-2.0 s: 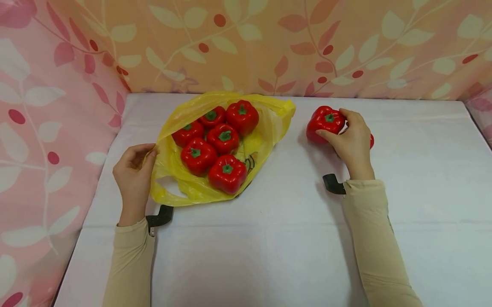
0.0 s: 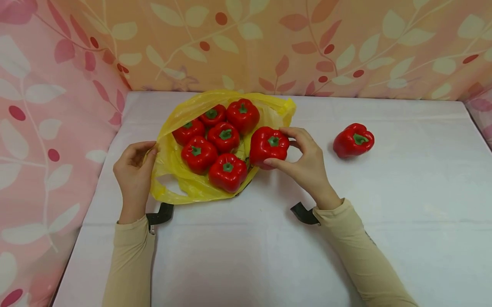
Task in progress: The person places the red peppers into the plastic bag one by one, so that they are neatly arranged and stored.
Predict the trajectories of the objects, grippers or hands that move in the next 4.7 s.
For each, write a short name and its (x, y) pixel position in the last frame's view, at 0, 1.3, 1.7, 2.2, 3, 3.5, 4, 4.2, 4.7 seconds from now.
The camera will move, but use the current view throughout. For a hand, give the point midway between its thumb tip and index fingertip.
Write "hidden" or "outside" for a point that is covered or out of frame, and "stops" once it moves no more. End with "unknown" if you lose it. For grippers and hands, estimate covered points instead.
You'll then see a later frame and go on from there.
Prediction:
red bell pepper: (268, 148) (252, 149) (252, 149) (249, 152) stops
right hand: (272, 144) (255, 149) (257, 150) (253, 155) (250, 155) (255, 153) (277, 150) (291, 146) (333, 129)

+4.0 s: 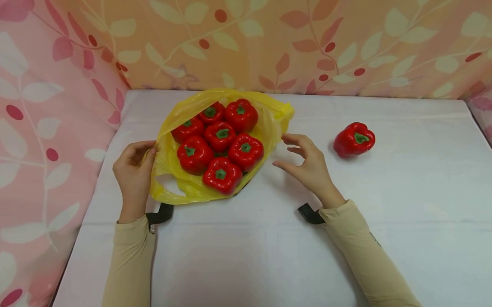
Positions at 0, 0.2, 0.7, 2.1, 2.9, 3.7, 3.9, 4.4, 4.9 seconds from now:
red bell pepper: (354, 140) (354, 140) (354, 140) (351, 140) (323, 142) (290, 140) (279, 136) (261, 124) (266, 116)
right hand: (278, 150) (291, 145) (334, 128) (358, 134) (328, 138) (297, 138) (284, 134) (265, 123) (268, 112)

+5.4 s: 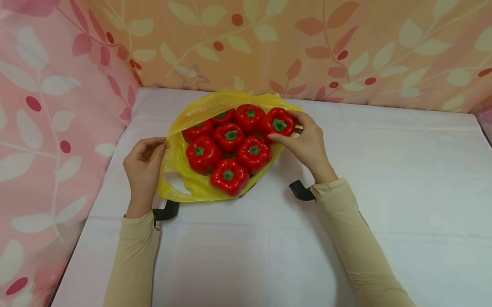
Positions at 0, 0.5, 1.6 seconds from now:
red bell pepper: (277, 125) (275, 128) (272, 136)
right hand: (278, 122) (275, 125) (298, 126)

